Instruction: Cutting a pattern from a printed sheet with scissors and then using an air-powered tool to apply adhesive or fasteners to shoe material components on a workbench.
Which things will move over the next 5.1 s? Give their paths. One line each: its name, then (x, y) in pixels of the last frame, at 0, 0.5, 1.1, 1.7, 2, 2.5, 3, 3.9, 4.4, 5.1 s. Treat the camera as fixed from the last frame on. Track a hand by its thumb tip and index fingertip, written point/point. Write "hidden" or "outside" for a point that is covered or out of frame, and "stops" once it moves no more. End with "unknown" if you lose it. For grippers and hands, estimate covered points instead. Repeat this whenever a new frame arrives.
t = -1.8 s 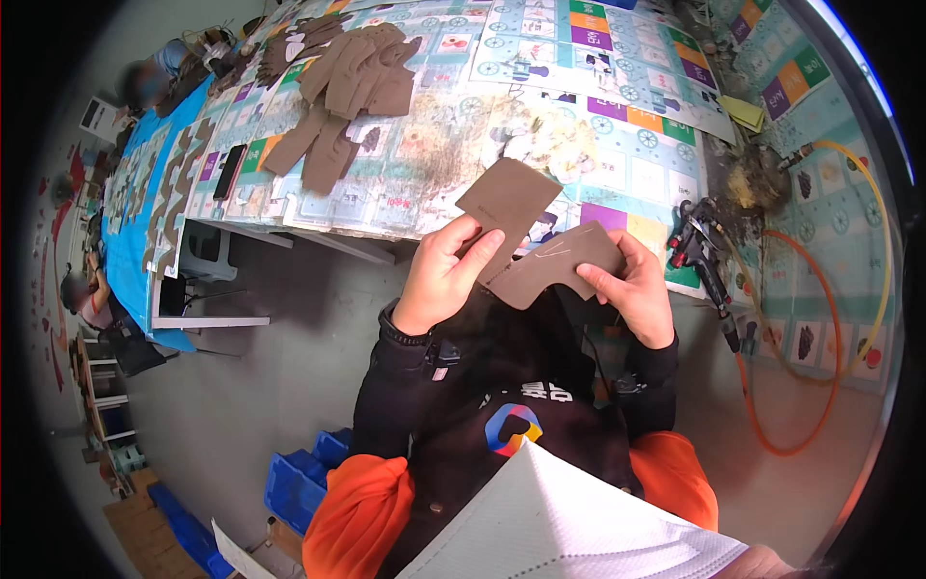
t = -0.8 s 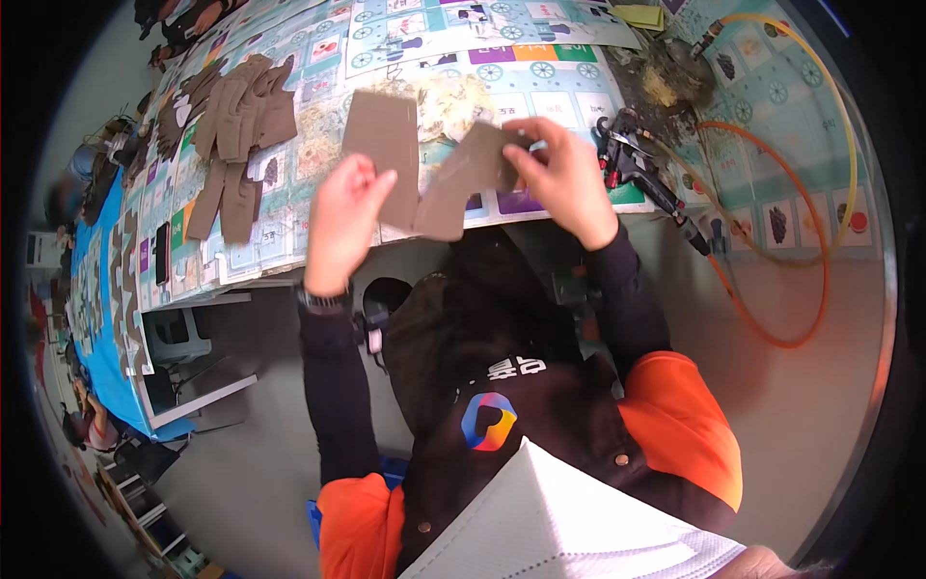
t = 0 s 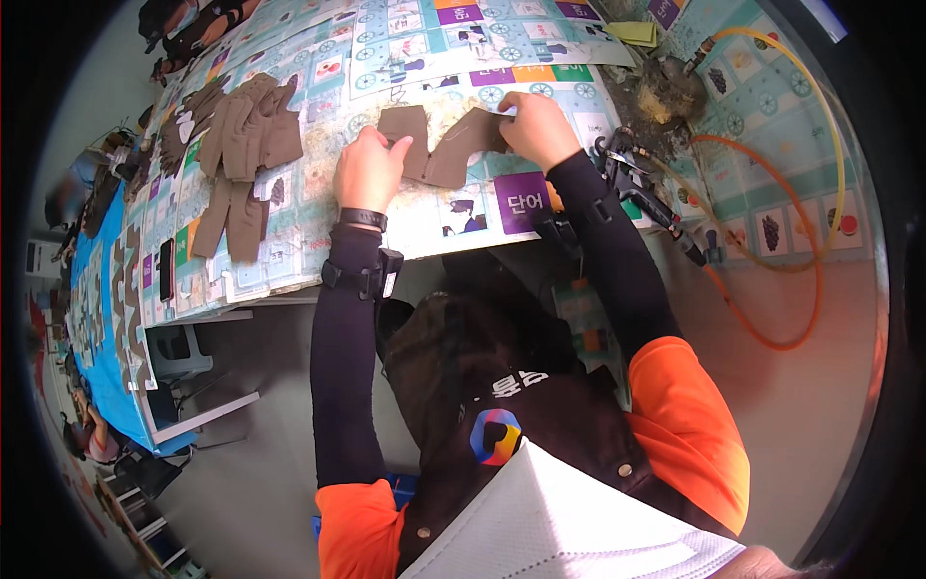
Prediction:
black air spray gun with hoses: (619, 169) (623, 168) (617, 161) (604, 70) (569, 57) (524, 66) (512, 66) (446, 73) (442, 77) (443, 81)
left hand: (404, 140)/(377, 143) (350, 198)/(348, 189) (347, 200)/(348, 192) (368, 193)/(365, 188) (369, 192)/(367, 186) (365, 196)/(364, 194) (360, 204)/(359, 195) (350, 209)/(356, 203) stops
right hand: (510, 124)/(503, 111) (643, 200)/(639, 156) (635, 196)/(634, 164) (633, 97)/(609, 79) (605, 75)/(580, 61) (569, 77)/(540, 77) (549, 87)/(539, 88) (473, 88)/(475, 91) (471, 88)/(475, 92) (476, 94)/(477, 96)

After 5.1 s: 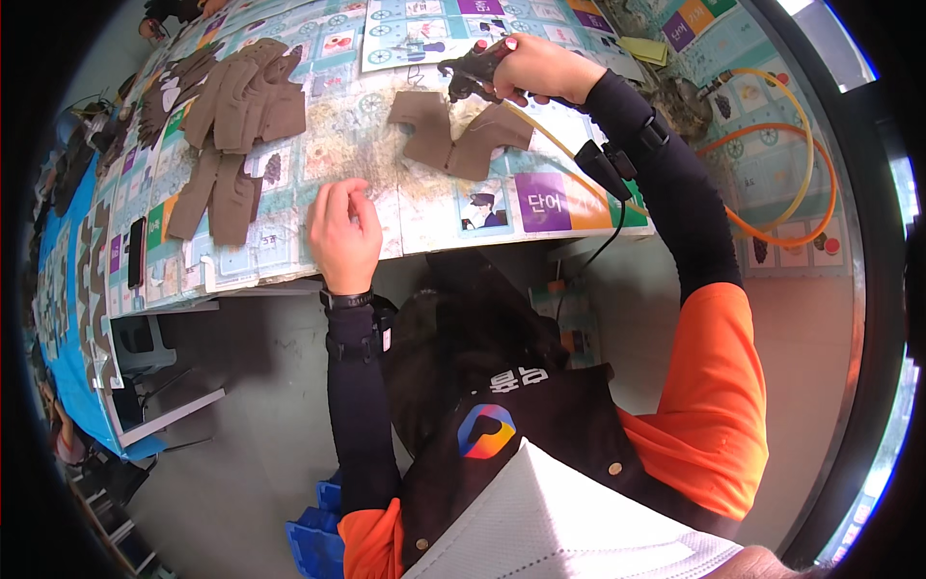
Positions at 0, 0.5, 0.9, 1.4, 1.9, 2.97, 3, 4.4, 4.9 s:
black air spray gun with hoses: (475, 69) (480, 83) (483, 85) (487, 104) (490, 124) (503, 147) (504, 144) (553, 95) (547, 114)
right hand: (504, 88)/(501, 90) (517, 111)/(522, 111) (523, 115)/(525, 114) (531, 135)/(529, 136) (533, 160)/(534, 157) (532, 171)/(530, 164) (532, 169)/(527, 160) (578, 127)/(578, 129) (570, 148)/(567, 146)

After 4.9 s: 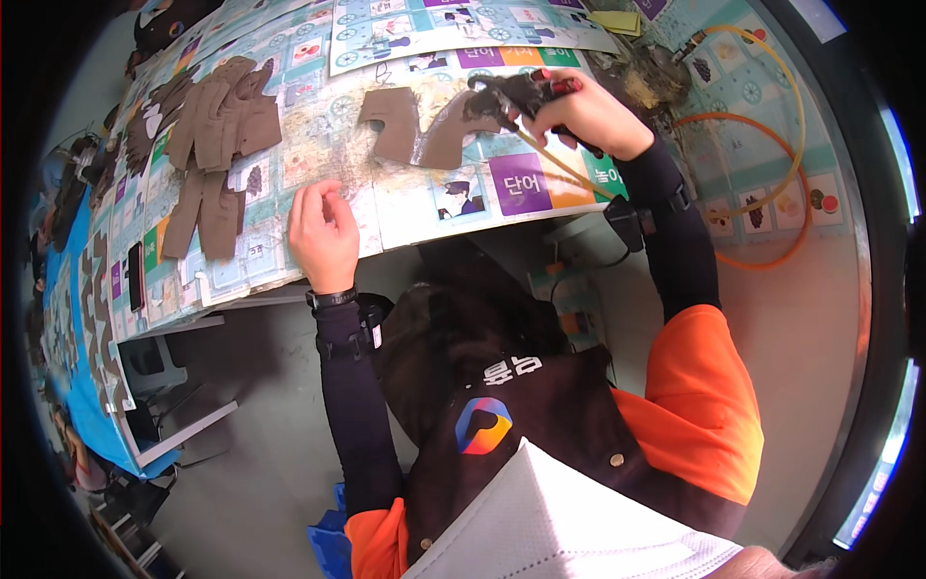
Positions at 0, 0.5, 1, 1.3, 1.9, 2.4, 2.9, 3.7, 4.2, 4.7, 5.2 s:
brown V-shaped shoe piece: (427, 152) (427, 152) (443, 36) outside (376, 53) (391, 47) (382, 54) stops
black air spray gun with hoses: (512, 94) (597, 124) (615, 138) stops
brown V-shaped shoe piece: hidden hidden hidden hidden hidden hidden hidden (206, 96) (273, 121) (447, 204) (429, 142)
left hand: (331, 194)/(336, 186) (366, 145)/(353, 146) (390, 17)/(390, 25) outside (344, 57)/(338, 57) (358, 54)/(342, 63) (341, 53)/(326, 50) (218, 95)/(199, 107) (157, 62)/(154, 54) (385, 230)/(420, 170) (387, 128)/(392, 107)
right hand: (539, 125)/(536, 123) (603, 152)/(606, 127) (575, 157)/(571, 129) (571, 162)/(566, 147) (568, 164)/(562, 158) (565, 164)/(561, 161) (565, 163)/(563, 161) (564, 159)/(562, 160) (570, 161)/(568, 160) (494, 168)/(484, 160) (481, 106)/(475, 123)

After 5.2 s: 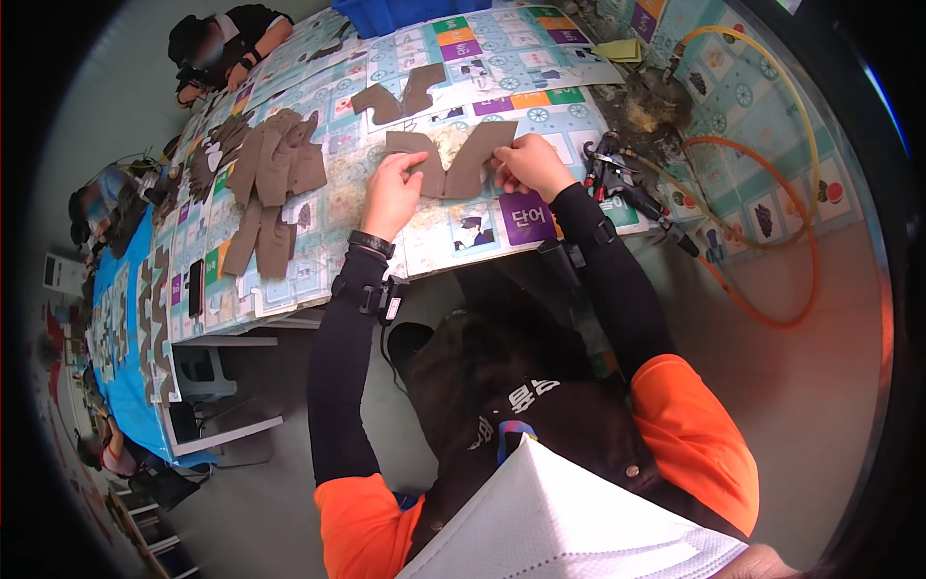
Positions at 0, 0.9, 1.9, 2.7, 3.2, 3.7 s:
black air spray gun with hoses: (612, 171) (609, 169) (457, 106) (455, 113) (458, 122) (459, 134)
left hand: (420, 173)/(423, 154) (375, 221)/(376, 206) (379, 230)/(388, 222) (379, 230)/(388, 224) unknown
right hand: (499, 150)/(496, 165) (634, 207)/(627, 166) (480, 118)/(484, 125) (477, 121)/(490, 129) (495, 138)/(501, 139) (498, 149)/(502, 150)

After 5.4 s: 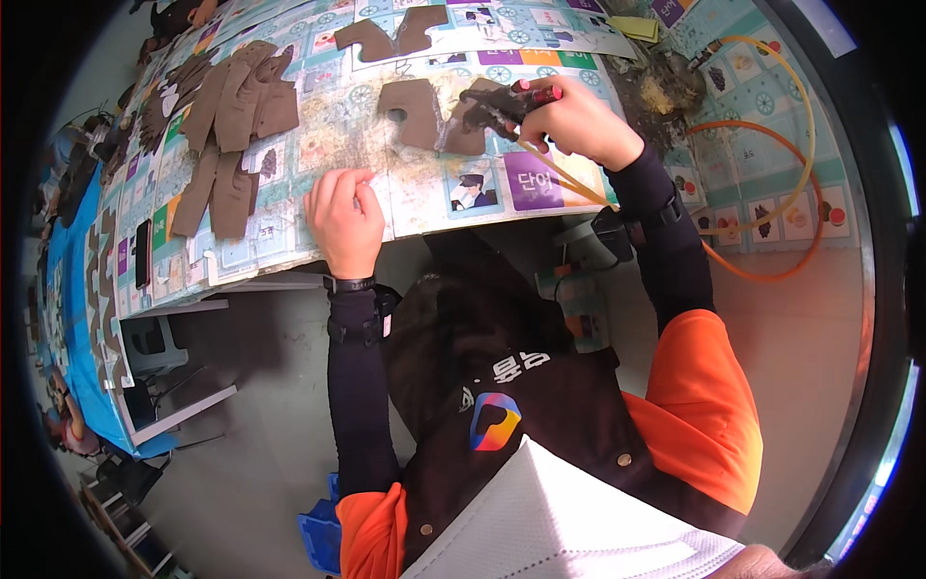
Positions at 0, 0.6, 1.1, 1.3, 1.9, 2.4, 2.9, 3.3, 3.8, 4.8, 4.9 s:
black air spray gun with hoses: (502, 107) (515, 85) (524, 68) (529, 63) (529, 80) (603, 121) (625, 140) stops
brown V-shaped shoe piece: (450, 138) (450, 138) (450, 138) (450, 138) (450, 138) (450, 138) outside outside (384, 7) outside outside
left hand: (357, 183)/(367, 176) (356, 183)/(367, 176) (357, 183)/(366, 176) (357, 183)/(367, 176) (357, 184)/(366, 177) (383, 139)/(371, 142) outside outside (350, 3)/(346, 20) (193, 93)/(183, 98) (185, 82)/(173, 85)
right hand: (534, 134)/(544, 141) (539, 111)/(534, 117) (548, 92)/(547, 98) (551, 83)/(549, 91) (550, 100)/(551, 111) (608, 147)/(610, 131) (590, 170)/(593, 139) (583, 183)/(585, 166) (579, 178)/(581, 167) (582, 162)/(581, 162) (584, 162)/(584, 161)

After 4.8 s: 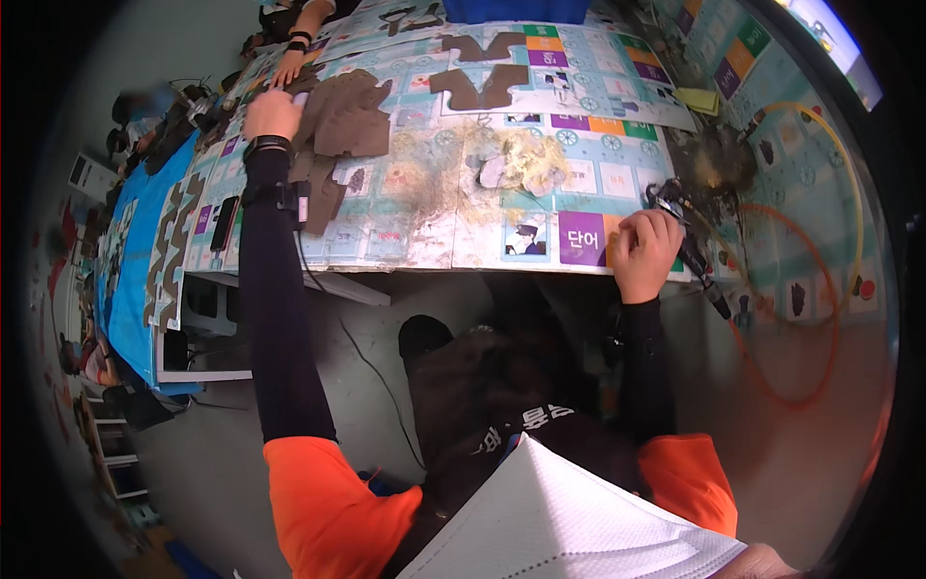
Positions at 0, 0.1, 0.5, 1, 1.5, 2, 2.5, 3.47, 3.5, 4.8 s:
black air spray gun with hoses: (674, 210) (674, 210) (674, 210) (674, 210) (674, 210) (661, 208) (598, 131) (538, 111) (539, 111) (540, 130)
brown V-shaped shoe piece: (299, 96) (306, 97) (517, 57) (522, 185) stops
left hand: (296, 100)/(286, 101) (291, 88)/(280, 88) (486, 46)/(479, 40) (470, 180)/(502, 161) (476, 198)/(501, 169) (489, 201)/(497, 185) (438, 214)/(450, 200) (435, 217)/(445, 208) stops
right hand: (631, 227)/(630, 227) (633, 228)/(633, 226) (627, 226)/(626, 224) (626, 225)/(627, 226) (625, 227)/(626, 226) (672, 240)/(679, 204) (611, 156)/(606, 138) (559, 126)/(565, 135) (559, 125)/(565, 136) (572, 155)/(578, 159)

